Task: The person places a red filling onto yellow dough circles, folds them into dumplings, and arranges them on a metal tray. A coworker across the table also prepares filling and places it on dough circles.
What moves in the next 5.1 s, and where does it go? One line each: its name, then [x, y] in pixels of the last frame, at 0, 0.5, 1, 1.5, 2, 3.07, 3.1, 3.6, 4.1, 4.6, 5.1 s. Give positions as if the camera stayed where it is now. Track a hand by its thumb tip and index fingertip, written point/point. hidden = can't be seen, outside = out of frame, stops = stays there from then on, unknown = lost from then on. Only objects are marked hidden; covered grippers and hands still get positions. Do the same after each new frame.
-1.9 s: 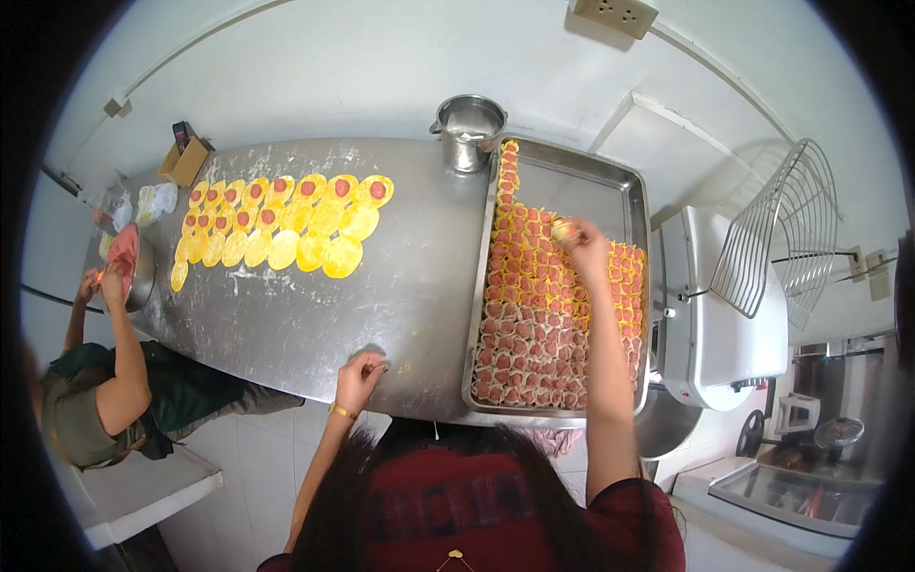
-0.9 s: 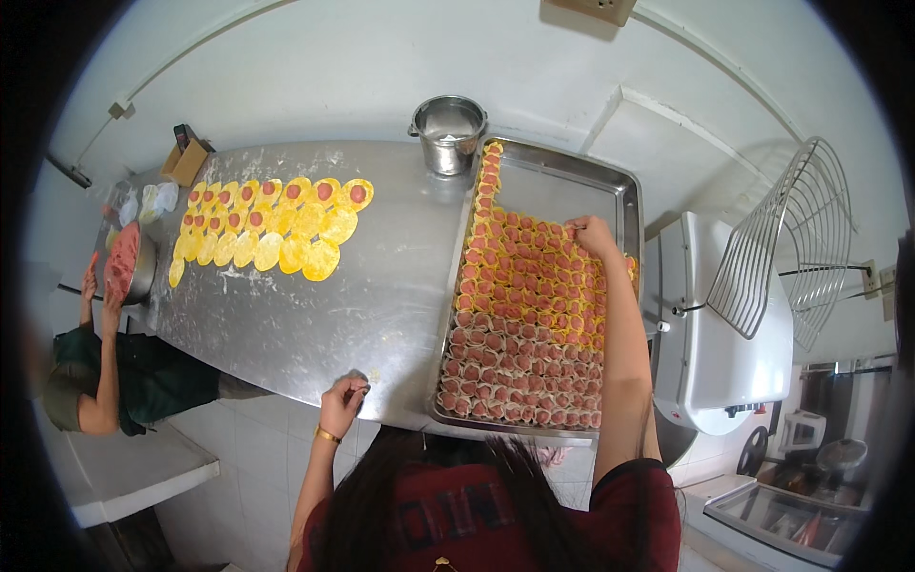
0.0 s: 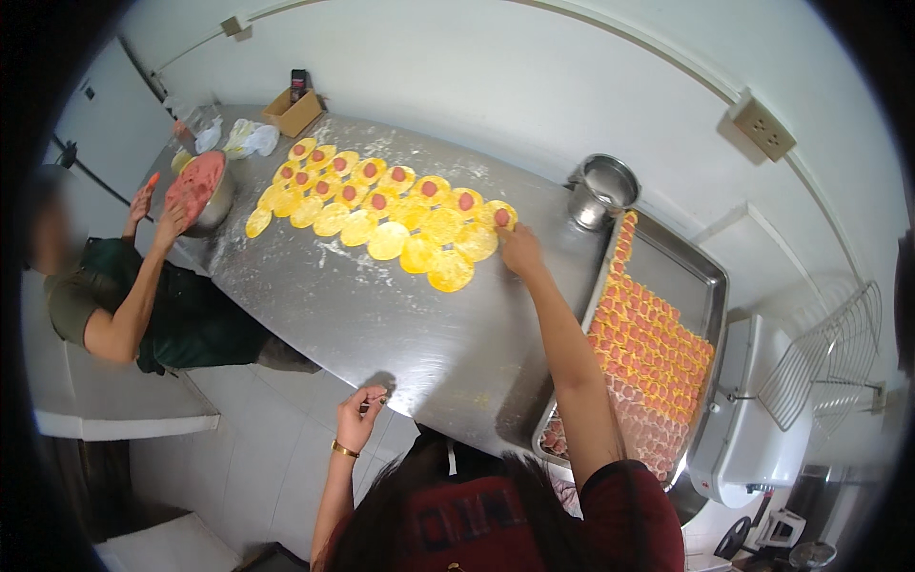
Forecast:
yellow dough wrapper with red filling: [499, 217] [529, 279] [498, 356] [500, 354] [496, 353] [494, 361] [495, 357] [491, 372] [491, 377] [495, 370] [499, 369]
left hand: [379, 400]/[380, 393] [417, 386]/[419, 379] [479, 362]/[473, 353] [484, 355]/[479, 341] [485, 356]/[490, 338] [481, 360]/[482, 350] [480, 359]/[481, 349] [488, 376]/[486, 361] [494, 380]/[482, 369] [493, 378]/[490, 368] [490, 372]/[489, 362]
right hand: [508, 242]/[496, 227] [543, 311]/[537, 294] [530, 366]/[530, 357] [520, 355]/[525, 346] [514, 356]/[514, 346] [505, 367]/[508, 348] [503, 368]/[506, 349] [506, 374]/[501, 358] [507, 377]/[500, 363] [504, 378]/[501, 357] [513, 372]/[508, 358]

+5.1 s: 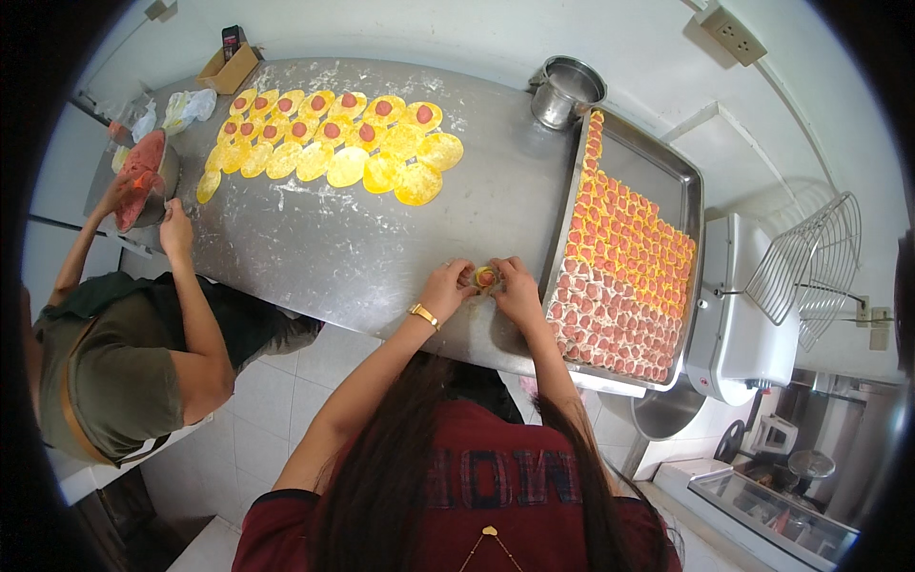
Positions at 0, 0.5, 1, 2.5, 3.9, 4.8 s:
yellow dough wrapper with red filling: [485, 277] [484, 274] [483, 270] [498, 263] [644, 210] hidden
left hand: [474, 283]/[472, 274] [477, 279]/[475, 267] [475, 276]/[475, 260] [461, 292]/[462, 277] [437, 319]/[443, 306] [366, 348]/[366, 336]
right hand: [498, 280]/[490, 266] [496, 279]/[488, 262] [495, 281]/[490, 259] [500, 269]/[497, 254] [651, 214]/[642, 205] [451, 135]/[437, 125]

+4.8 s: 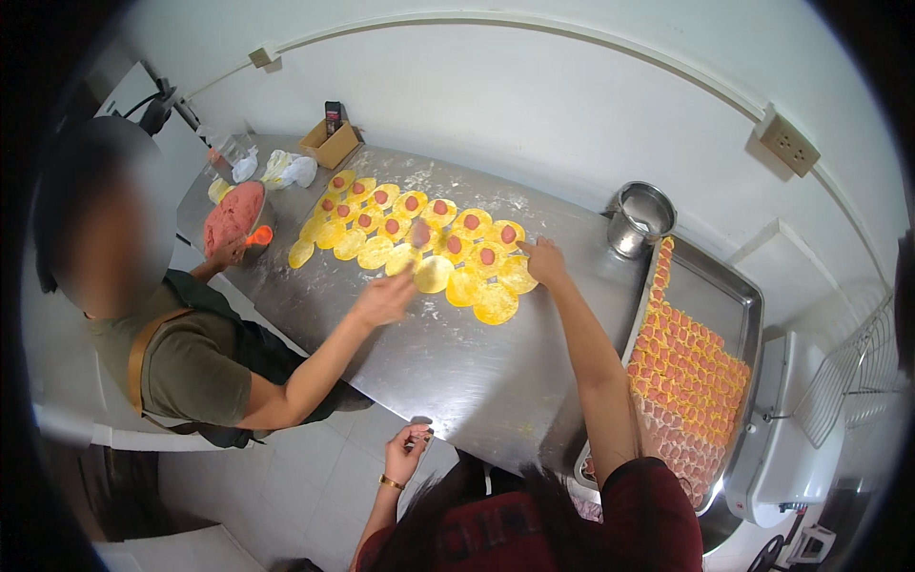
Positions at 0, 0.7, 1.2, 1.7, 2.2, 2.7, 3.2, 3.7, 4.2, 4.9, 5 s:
yellow dough wrapper with red filling: [508, 235] [557, 346] [544, 383] [546, 385] [544, 385] [542, 396] [537, 405] [542, 408] stops
left hand: [422, 438]/[425, 428] [498, 396]/[499, 389] [523, 377]/[522, 370] [530, 382]/[536, 368] [535, 383]/[535, 374] [527, 397]/[526, 389] [535, 407]/[534, 391] [543, 411]/[536, 401] stops
right hand: [531, 254]/[520, 242] [574, 384]/[567, 364] [558, 396]/[566, 387] [555, 393]/[562, 377] [553, 396]/[561, 381] [549, 402]/[554, 380] [552, 408]/[550, 393] [556, 408]/[550, 396] stops

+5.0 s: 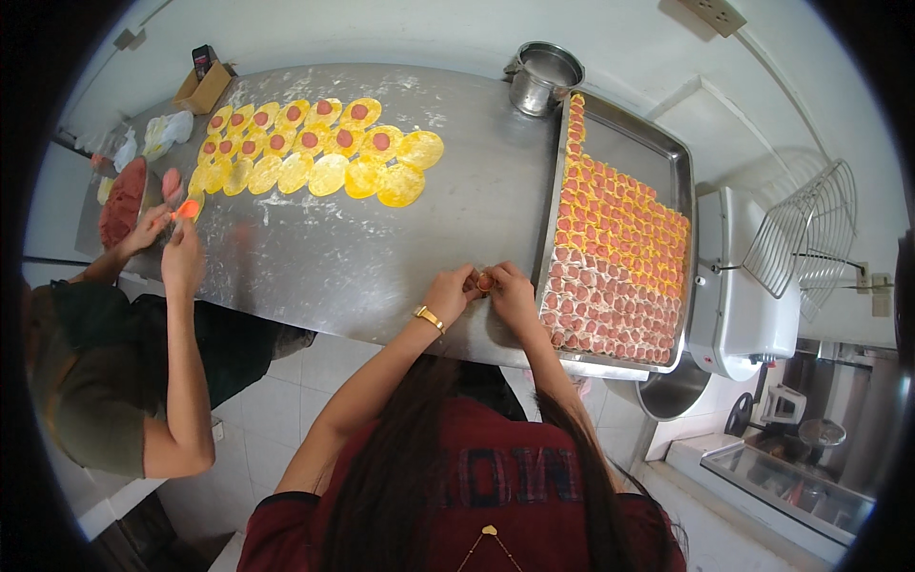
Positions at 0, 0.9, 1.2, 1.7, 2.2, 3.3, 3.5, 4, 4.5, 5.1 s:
yellow dough wrapper with red filling: [483, 282] [486, 278] [486, 271] [660, 187] [650, 196] hidden hidden hidden hidden hidden
yellow dough wrapper with red filling: [360, 113] [360, 113] [360, 113] [360, 113] [360, 113] [360, 113] [360, 113] [466, 128] [473, 254] [476, 254]
left hand: [479, 291]/[475, 280] [469, 285]/[468, 270] [446, 289]/[442, 275] [421, 306]/[420, 306] [417, 302]/[412, 305] [405, 322]/[401, 315] [366, 349]/[364, 341] [378, 324]/[377, 316] [446, 257]/[443, 245] [452, 254]/[456, 246]
right hand: [497, 287]/[486, 269] [498, 284]/[491, 261] [493, 279]/[485, 260] [659, 192]/[661, 178] [654, 202]/[644, 189] [436, 141]/[416, 121] [386, 136]/[376, 116] [488, 158]/[482, 143] [503, 290]/[494, 267] [501, 257]/[502, 245]

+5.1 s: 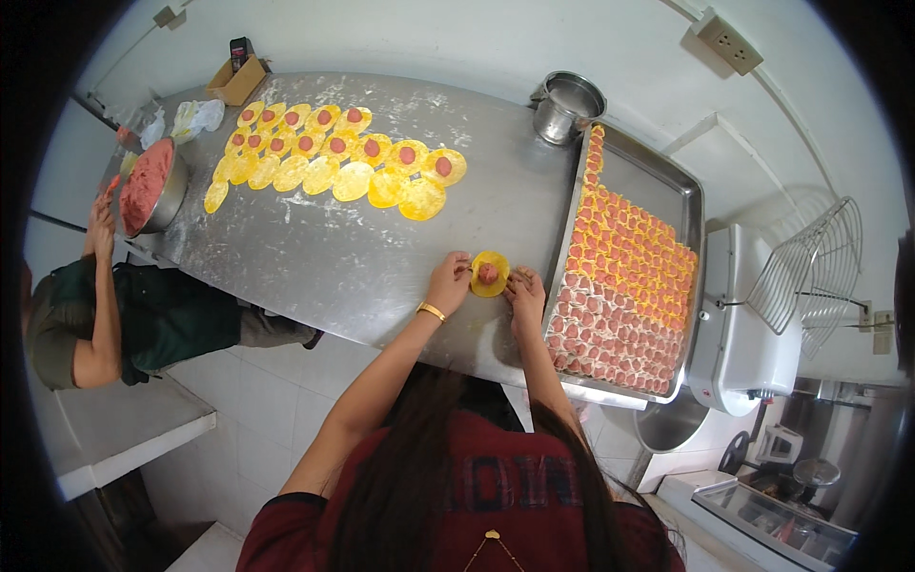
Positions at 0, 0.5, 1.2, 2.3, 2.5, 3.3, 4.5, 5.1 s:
yellow dough wrapper with red filling: [489, 273] [492, 279] [486, 287] [486, 301] [485, 299] [489, 299] [487, 299] [491, 291]
left hand: [466, 271]/[470, 264] [477, 278]/[478, 273] [465, 294]/[465, 286] [484, 311]/[477, 298] [484, 310]/[479, 296] [480, 307]/[477, 295] [485, 307]/[482, 292] [481, 297]/[483, 284]
right hand: [512, 278]/[514, 267] [499, 282]/[503, 272] [495, 299]/[494, 281] [503, 307]/[494, 293] [498, 303]/[491, 287] [501, 300]/[497, 284] [498, 308]/[495, 285] [501, 300]/[498, 280]

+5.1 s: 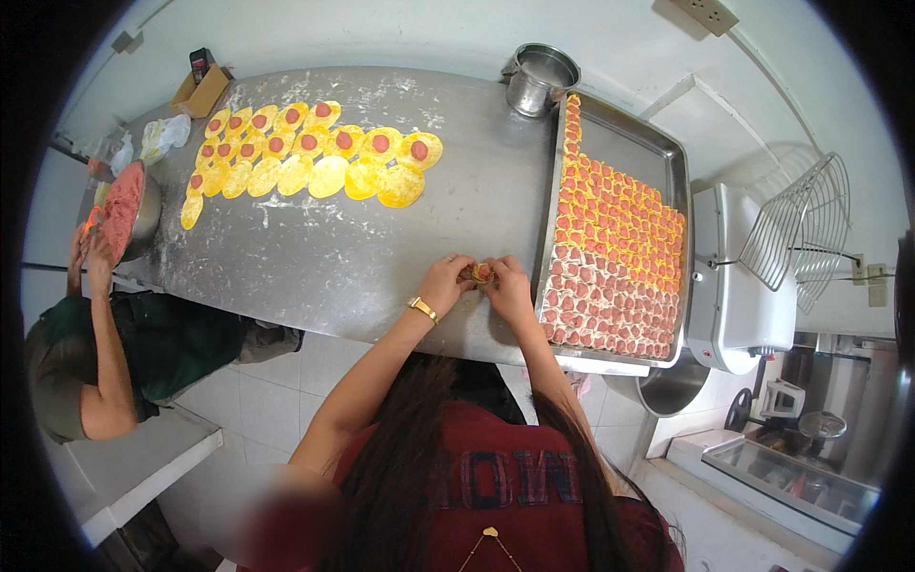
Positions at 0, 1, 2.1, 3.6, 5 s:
yellow dough wrapper with red filling: [480, 272] [485, 269] [644, 199] [658, 194] hidden
yellow dough wrapper with red filling: [419, 150] [419, 150] [419, 150] [419, 150] [473, 252]
left hand: [472, 279]/[471, 265] [473, 277]/[474, 262] [410, 307]/[414, 298] [399, 338]/[405, 326] [454, 256]/[450, 249]
right hand: [492, 280]/[486, 260] [494, 273]/[492, 254] [638, 204]/[645, 193] [662, 195]/[655, 183] [493, 265]/[498, 257]

